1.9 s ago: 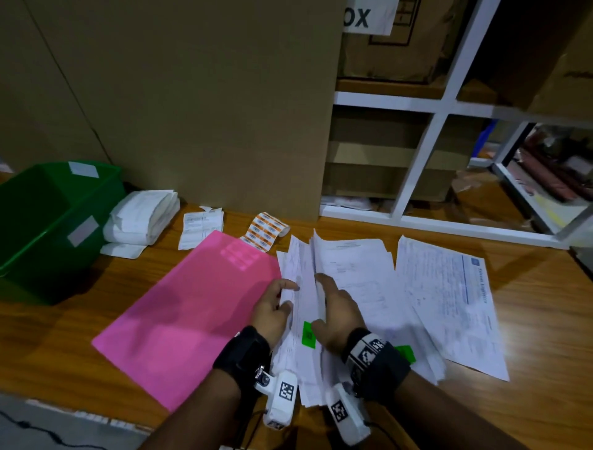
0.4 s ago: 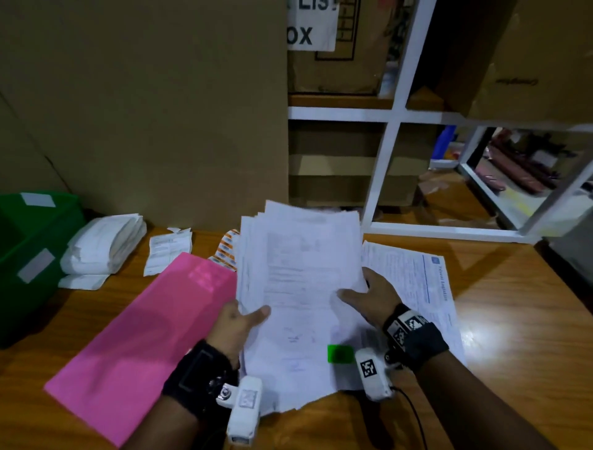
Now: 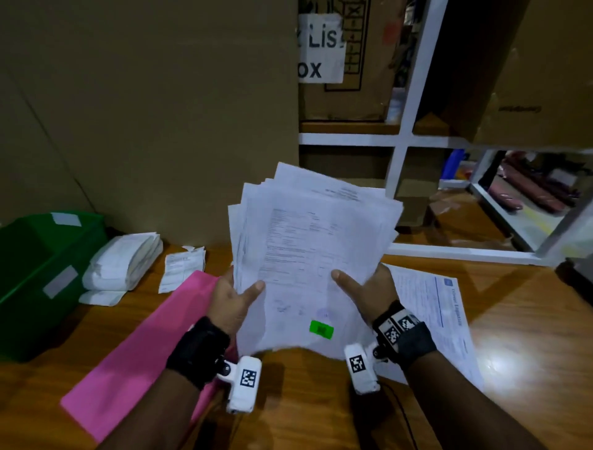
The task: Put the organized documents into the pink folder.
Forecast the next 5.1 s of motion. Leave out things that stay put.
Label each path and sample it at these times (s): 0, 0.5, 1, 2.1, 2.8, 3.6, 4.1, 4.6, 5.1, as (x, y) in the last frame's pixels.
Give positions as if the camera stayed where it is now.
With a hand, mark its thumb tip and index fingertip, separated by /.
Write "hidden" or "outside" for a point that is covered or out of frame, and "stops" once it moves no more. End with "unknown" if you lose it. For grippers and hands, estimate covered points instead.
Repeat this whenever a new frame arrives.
stack of white documents with green sticker: (308, 264) (313, 256) (331, 249) (323, 258) (318, 249) (318, 249) (322, 248) (311, 268) (309, 270)
left hand: (264, 279)/(259, 265) (281, 261)/(266, 239) (306, 245)/(291, 227) (279, 263)/(277, 238) (282, 255)/(299, 256) (285, 253)/(296, 244) (288, 251)/(296, 224) (287, 271)/(265, 244) (285, 265)/(271, 241)
right hand: (334, 270)/(346, 253) (345, 257)/(364, 236) (355, 244)/(369, 231) (364, 262)/(371, 255) (352, 262)/(341, 263) (366, 239)/(415, 199) (351, 247)/(365, 232) (336, 274)/(351, 255) (349, 253)/(362, 226)

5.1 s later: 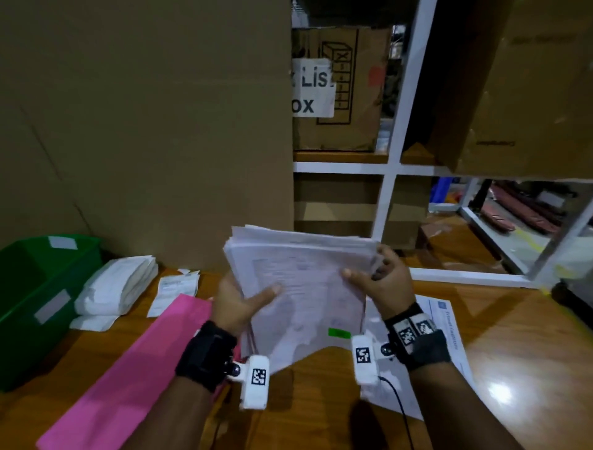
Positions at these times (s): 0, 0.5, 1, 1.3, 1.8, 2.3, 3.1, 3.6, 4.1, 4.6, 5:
stack of white documents with green sticker: (304, 292) (315, 287) (323, 295) (308, 293) (316, 280) (315, 277) (306, 303) (310, 314) (313, 373) (308, 396) (311, 394)
left hand: (280, 288)/(266, 264) (298, 291)/(289, 265) (300, 288)/(287, 265) (287, 283)/(278, 274) (293, 283)/(283, 271) (299, 270)/(283, 253) (285, 273)/(281, 264) (269, 276)/(267, 265) (282, 370)/(272, 338) (235, 423)/(240, 410) (258, 437)/(258, 416)
right hand: (342, 276)/(355, 250) (331, 277)/(348, 252) (327, 274)/(350, 252) (324, 284)/(342, 266) (338, 274)/(355, 258) (334, 267)/(360, 238) (307, 240)/(326, 179) (347, 316)/(348, 299) (345, 375)/(353, 340) (375, 408)/(372, 401) (365, 438)/(370, 414)

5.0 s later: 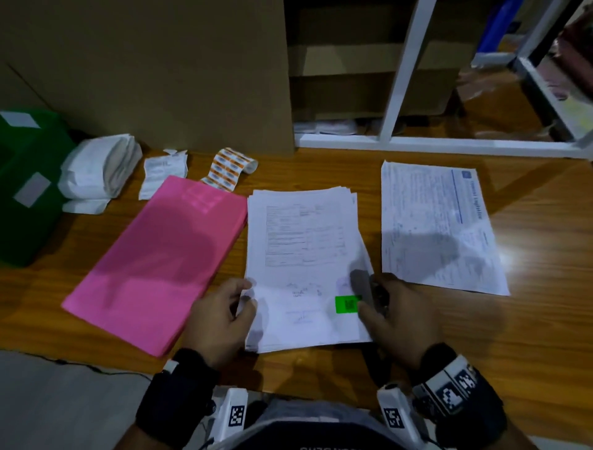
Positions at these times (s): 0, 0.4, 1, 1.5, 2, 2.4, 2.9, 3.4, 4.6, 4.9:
stack of white documents with green sticker: (306, 266) (307, 266) (299, 269) (295, 271) (292, 276) (281, 272) (290, 272) (292, 270) (265, 255) (278, 241)
left hand: (254, 301)/(253, 285) (276, 311)/(256, 288) (253, 298)/(245, 277) (257, 299)/(249, 275) (242, 303)/(244, 282) (234, 290)/(239, 265) (242, 284)/(251, 256) (251, 279)/(250, 247) (220, 271)/(195, 242) (217, 250)/(224, 225)
right hand: (357, 301)/(364, 282) (344, 313)/(350, 296) (332, 308)/(322, 282) (336, 317)/(339, 296) (335, 306)/(327, 276) (348, 303)/(328, 278) (352, 314)/(352, 308) (343, 289)/(348, 268) (318, 263)/(315, 238) (325, 268)/(324, 237)

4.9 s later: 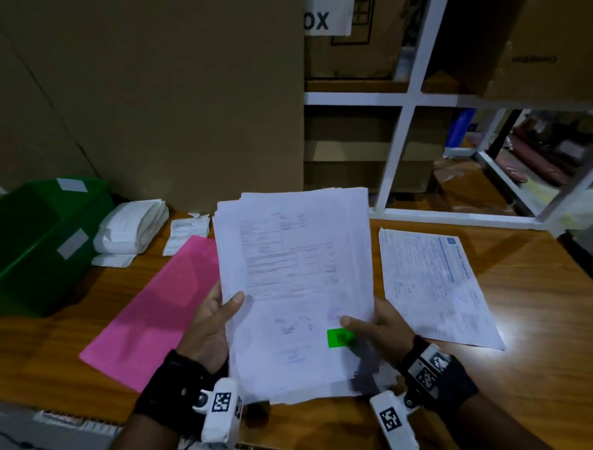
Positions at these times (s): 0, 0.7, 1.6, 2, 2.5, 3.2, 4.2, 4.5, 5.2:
stack of white documents with green sticker: (298, 292) (312, 258) (316, 245) (319, 248) (311, 261) (303, 264) (312, 268) (310, 273) (309, 273)
left hand: (246, 299)/(251, 278) (282, 265)/(270, 240) (289, 252)/(282, 232) (293, 255)/(282, 234) (282, 256)/(270, 234) (287, 251)/(270, 220) (280, 240)/(276, 225) (281, 247)/(272, 229) (280, 247)/(272, 232)
right hand: (341, 318)/(338, 291) (353, 267)/(356, 244) (348, 249)/(351, 230) (345, 249)/(351, 233) (336, 264)/(343, 245) (303, 214)/(312, 144) (302, 233)/(292, 165) (300, 235)/(281, 179) (295, 222)/(293, 200)

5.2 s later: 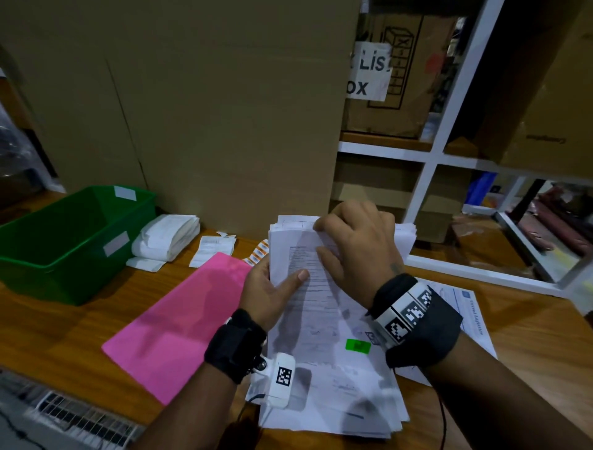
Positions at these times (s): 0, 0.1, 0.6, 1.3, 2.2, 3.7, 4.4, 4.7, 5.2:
stack of white documents with green sticker: (327, 297) (327, 296) (329, 297) (317, 265) (319, 352) (327, 287) (328, 281) (321, 289) (320, 280)
left hand: (304, 270)/(298, 256) (304, 270)/(299, 257) (310, 271)/(301, 256) (281, 245)/(277, 229) (292, 332)/(291, 319) (303, 285)/(296, 270) (302, 280)/(294, 261) (305, 281)/(293, 258) (307, 274)/(298, 258)
right hand: (321, 249)/(322, 229) (324, 246)/(322, 231) (320, 255)/(318, 233) (362, 239)/(394, 204) (340, 345)/(360, 327) (358, 291)/(369, 274) (358, 241)/(367, 183) (306, 266)/(302, 210) (327, 245)/(342, 189)

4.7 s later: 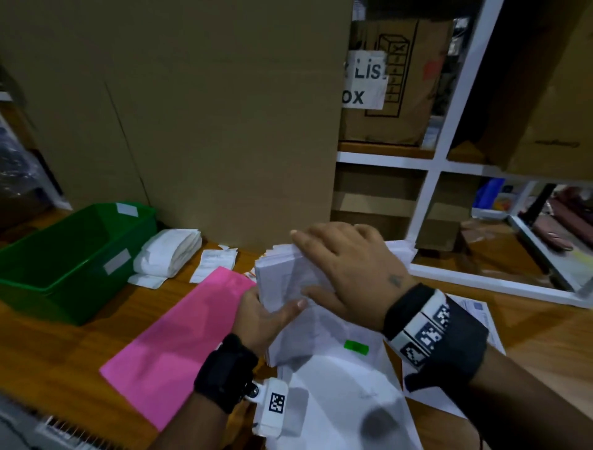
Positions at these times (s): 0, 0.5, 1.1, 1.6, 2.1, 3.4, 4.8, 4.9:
stack of white documents with green sticker: (320, 311) (319, 300) (326, 270) (419, 373) (343, 378) (356, 370) (332, 372) (330, 359)
left hand: (304, 301)/(291, 277) (306, 294)/(296, 276) (295, 261)/(291, 246) (293, 347)/(286, 339) (299, 343)/(294, 331) (317, 356)/(326, 324) (313, 352)/(308, 332) (310, 341)/(307, 323)
right hand: (302, 289)/(296, 229) (323, 266)/(338, 207) (375, 278)/(395, 235) (455, 373)/(447, 354) (389, 374)/(377, 356) (389, 382)/(378, 373) (367, 353)/(360, 352) (369, 338)/(366, 341)

